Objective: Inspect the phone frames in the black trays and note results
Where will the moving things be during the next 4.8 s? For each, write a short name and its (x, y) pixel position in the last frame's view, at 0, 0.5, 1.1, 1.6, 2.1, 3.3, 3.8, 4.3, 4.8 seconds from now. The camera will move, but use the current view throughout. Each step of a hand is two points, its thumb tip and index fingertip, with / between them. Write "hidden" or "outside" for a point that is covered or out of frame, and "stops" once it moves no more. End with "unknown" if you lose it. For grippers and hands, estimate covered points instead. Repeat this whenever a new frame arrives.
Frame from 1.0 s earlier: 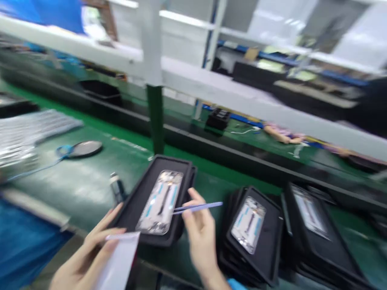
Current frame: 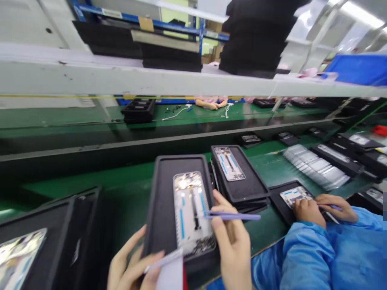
purple tweezers: (233, 216) (172, 268) outside outside outside outside (60, 256) (196, 208) (204, 244)
black tray with phone frame: (181, 211) (189, 198) (189, 198) (189, 198) (189, 198) (189, 198) (189, 198) (189, 198) hidden
black tray with phone frame: (31, 250) (31, 250) (31, 250) (31, 250) (31, 250) (31, 250) outside (147, 213) (191, 194)
right hand: (210, 213)/(205, 208) (143, 276)/(134, 272) outside outside outside outside (3, 285)/(23, 272) (171, 213)/(170, 207) (176, 243)/(173, 237)

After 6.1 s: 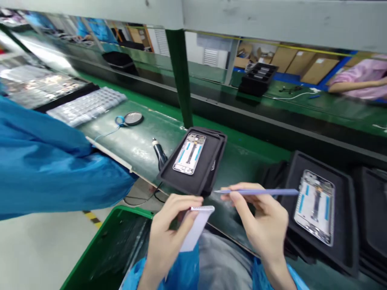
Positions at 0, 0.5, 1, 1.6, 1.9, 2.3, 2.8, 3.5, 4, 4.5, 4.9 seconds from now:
purple tweezers: (257, 192) (202, 153) (200, 154) (200, 157) (224, 168) (220, 170) (223, 173) outside outside outside hidden
white sticker sheet: (196, 228) (175, 205) (174, 203) (173, 204) (156, 195) (164, 197) (167, 195) (329, 278) outside (342, 287) (316, 284)
black tray with phone frame: (190, 160) (190, 160) (190, 160) (190, 160) (191, 162) (194, 164) (193, 164) (339, 209) outside stops
left hand: (195, 203)/(203, 205) (171, 185)/(179, 187) (170, 184)/(178, 184) (170, 184)/(179, 186) (157, 169)/(164, 177) (167, 168)/(169, 174) (167, 171)/(166, 172) (334, 235)/(327, 233) outside/(386, 270) (345, 248)/(339, 237) (310, 243)/(339, 258)
right hand: (229, 189)/(227, 190) (186, 161)/(189, 163) (186, 161)/(188, 163) (186, 163)/(188, 164) (210, 164)/(209, 165) (210, 166)/(206, 165) (212, 169)/(205, 167) outside outside (365, 271)/outside (362, 285)/outside

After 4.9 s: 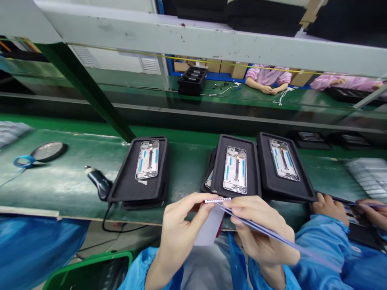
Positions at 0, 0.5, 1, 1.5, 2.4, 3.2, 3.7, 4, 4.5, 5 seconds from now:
purple tweezers: (275, 236) (269, 232) (161, 160) (157, 154) (160, 158) (186, 170) (351, 179) (338, 174) (228, 198) (196, 201)
white sticker sheet: (210, 223) (207, 222) (129, 215) (137, 205) (136, 204) (209, 213) (275, 221) (231, 216) (181, 215) (154, 219)
black tray with phone frame: (140, 169) (140, 169) (140, 169) (140, 169) (140, 169) (142, 171) (296, 161) (289, 164) (288, 160) (288, 160)
left hand: (211, 197)/(221, 198) (207, 197)/(217, 199) (124, 200)/(134, 198) (132, 190)/(143, 190) (130, 189)/(140, 189) unknown
right hand: (230, 208)/(225, 213) (226, 208)/(220, 212) (142, 166)/(151, 168) (139, 162)/(150, 165) (147, 165)/(149, 166) (170, 168)/(172, 165) (327, 165)/(316, 165) (317, 162)/(315, 165) (198, 197)/(193, 194) (172, 199)/(158, 199)

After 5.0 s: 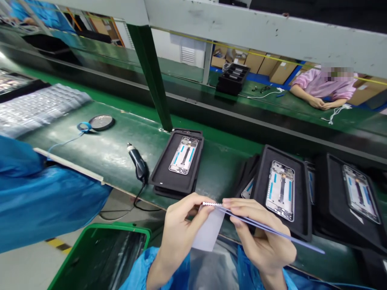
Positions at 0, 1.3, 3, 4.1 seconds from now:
purple tweezers: (272, 230) (196, 158) (332, 208) (336, 247)
white sticker sheet: (209, 227) (173, 195) (236, 236) (259, 228)
black tray with phone frame: (179, 162) (179, 162) (257, 180) (289, 188)
left hand: (215, 198)/(215, 208) (172, 181)/(177, 183) (242, 209)/(237, 212) (262, 204)/(261, 202)
right hand: (229, 212)/(227, 212) (182, 163)/(184, 165) (303, 194)/(290, 188) (282, 219)/(295, 217)

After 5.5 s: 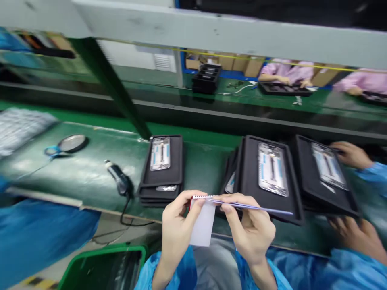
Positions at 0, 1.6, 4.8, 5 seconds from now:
purple tweezers: (253, 208) (175, 153) outside outside
white sticker sheet: (203, 221) (157, 193) hidden hidden
left hand: (200, 195)/(204, 197) (154, 179)/(161, 180) unknown
right hand: (221, 201)/(220, 201) (163, 158)/(164, 160) outside outside

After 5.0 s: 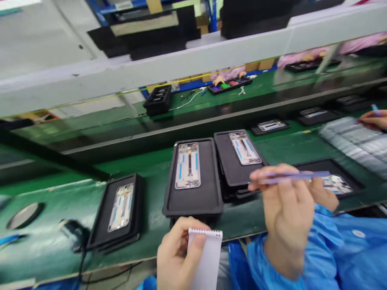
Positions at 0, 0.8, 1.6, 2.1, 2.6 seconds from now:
purple tweezers: (291, 177) (236, 255) (200, 253) (115, 200) (121, 202)
white sticker sheet: hidden (173, 256) (152, 263) (102, 264) (114, 250)
right hand: (274, 172)/(260, 168) (199, 235)/(185, 239) (178, 238)/(159, 247) (95, 216)/(112, 213) (109, 217)/(115, 216)

